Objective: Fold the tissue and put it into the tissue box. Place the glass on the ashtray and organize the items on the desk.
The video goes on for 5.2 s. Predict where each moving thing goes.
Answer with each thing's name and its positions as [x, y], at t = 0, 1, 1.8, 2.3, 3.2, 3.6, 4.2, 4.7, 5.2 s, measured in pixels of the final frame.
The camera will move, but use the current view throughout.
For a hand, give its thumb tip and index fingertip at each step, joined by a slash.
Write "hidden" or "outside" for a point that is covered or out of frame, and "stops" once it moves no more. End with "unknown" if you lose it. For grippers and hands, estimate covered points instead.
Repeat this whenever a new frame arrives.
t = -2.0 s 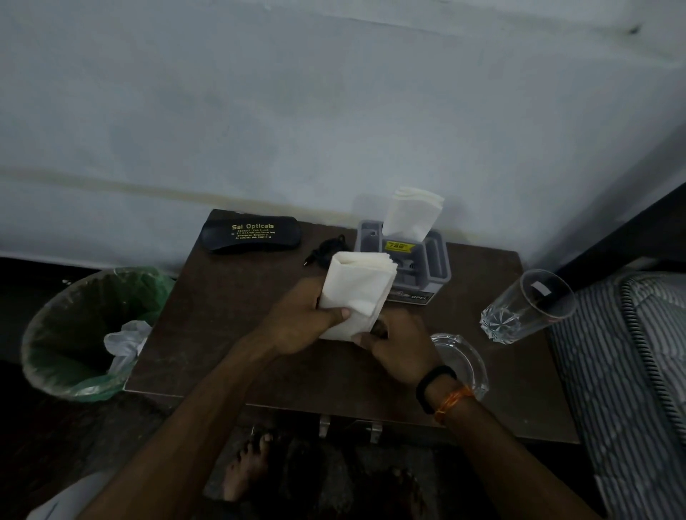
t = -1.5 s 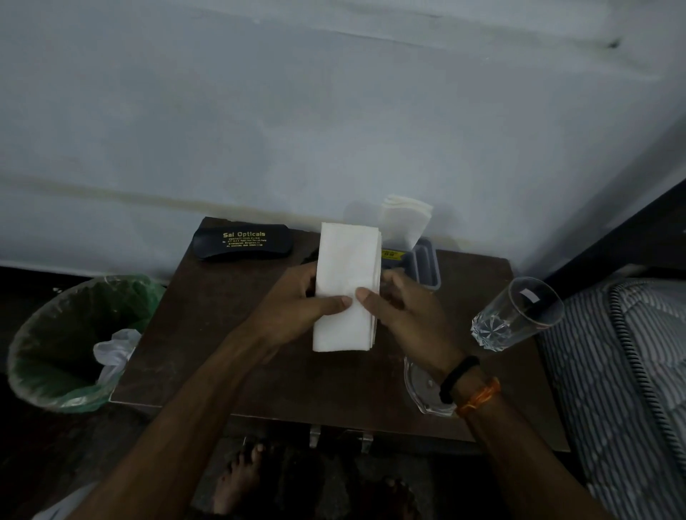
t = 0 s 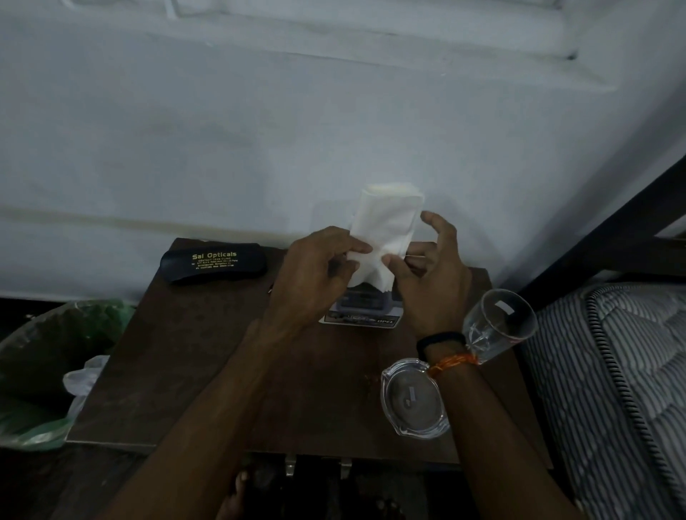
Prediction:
folded white tissue stack: [382, 240] [377, 247] [375, 255] [376, 253] [372, 259] stops
left hand: [356, 259]/[364, 246] [346, 277]/[349, 276] [346, 271]/[332, 263] [346, 272]/[335, 260] [354, 268]/[332, 255] [350, 265]/[331, 256] [353, 270]/[331, 254] [415, 377]/[403, 342] [403, 444]/[399, 342]
right hand: [385, 255]/[422, 217] [376, 280]/[387, 263] [381, 270]/[387, 273] [378, 277]/[379, 267] [380, 255]/[385, 254] [382, 257]/[386, 253] [389, 261]/[402, 234] [473, 271]/[474, 248] [454, 323]/[533, 300]

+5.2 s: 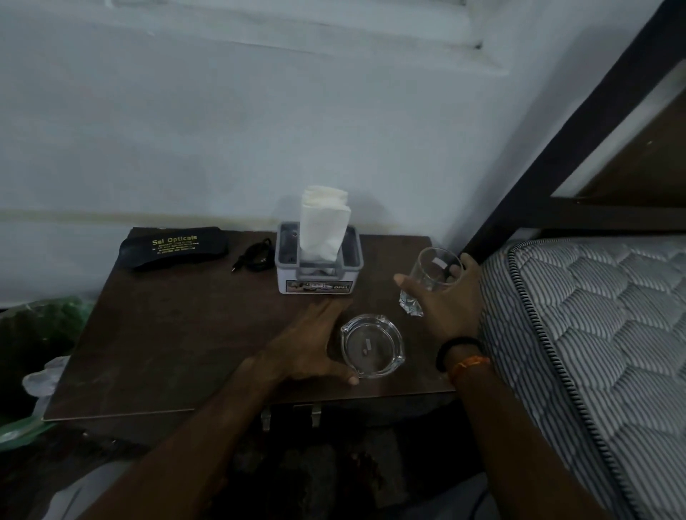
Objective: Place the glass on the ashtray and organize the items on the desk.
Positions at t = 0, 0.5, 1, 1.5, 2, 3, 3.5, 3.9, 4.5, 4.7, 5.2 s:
clear drinking glass: [431, 280] [434, 271] [391, 315] [387, 324] [388, 323] [389, 318] [409, 280] [408, 246] [408, 237] stops
glass ashtray: [372, 345] [375, 342] [374, 344] [373, 344] [373, 343] [376, 336] [396, 297] [396, 264] [397, 256] stops
left hand: [361, 381]/[354, 301] [368, 376]/[363, 315] [370, 373]/[363, 313] [369, 372]/[361, 312] [368, 371]/[362, 312] [339, 348]/[339, 314] [336, 342]/[339, 310] stops
right hand: [397, 277]/[460, 254] [411, 265]/[454, 248] [366, 322]/[408, 282] [365, 334]/[403, 293] [367, 334]/[403, 290] [352, 363]/[394, 330] [369, 311]/[406, 289] [371, 278]/[408, 254] [373, 272]/[410, 243] [375, 269]/[408, 242] [382, 268]/[426, 247]

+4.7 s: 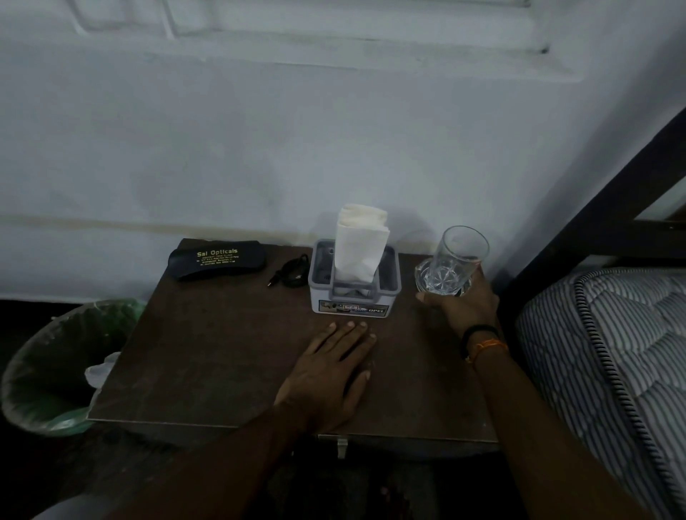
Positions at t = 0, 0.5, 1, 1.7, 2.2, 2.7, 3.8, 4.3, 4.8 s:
grey plastic tissue box: [354, 286] [354, 286] [354, 286] [356, 285] [368, 275] stops
left hand: [367, 368]/[373, 331] [368, 368]/[373, 332] [369, 371]/[373, 333] [343, 326]/[319, 285] [359, 316]/[334, 273] [303, 304]/[294, 283] [214, 275]/[217, 239] stops
right hand: [413, 294]/[453, 265] [421, 293]/[474, 272] [394, 328]/[412, 309] [371, 315]/[387, 299] [382, 308]/[398, 290] [329, 321]/[323, 322] [272, 298]/[276, 271] [275, 301]/[283, 278] [275, 302]/[282, 280]

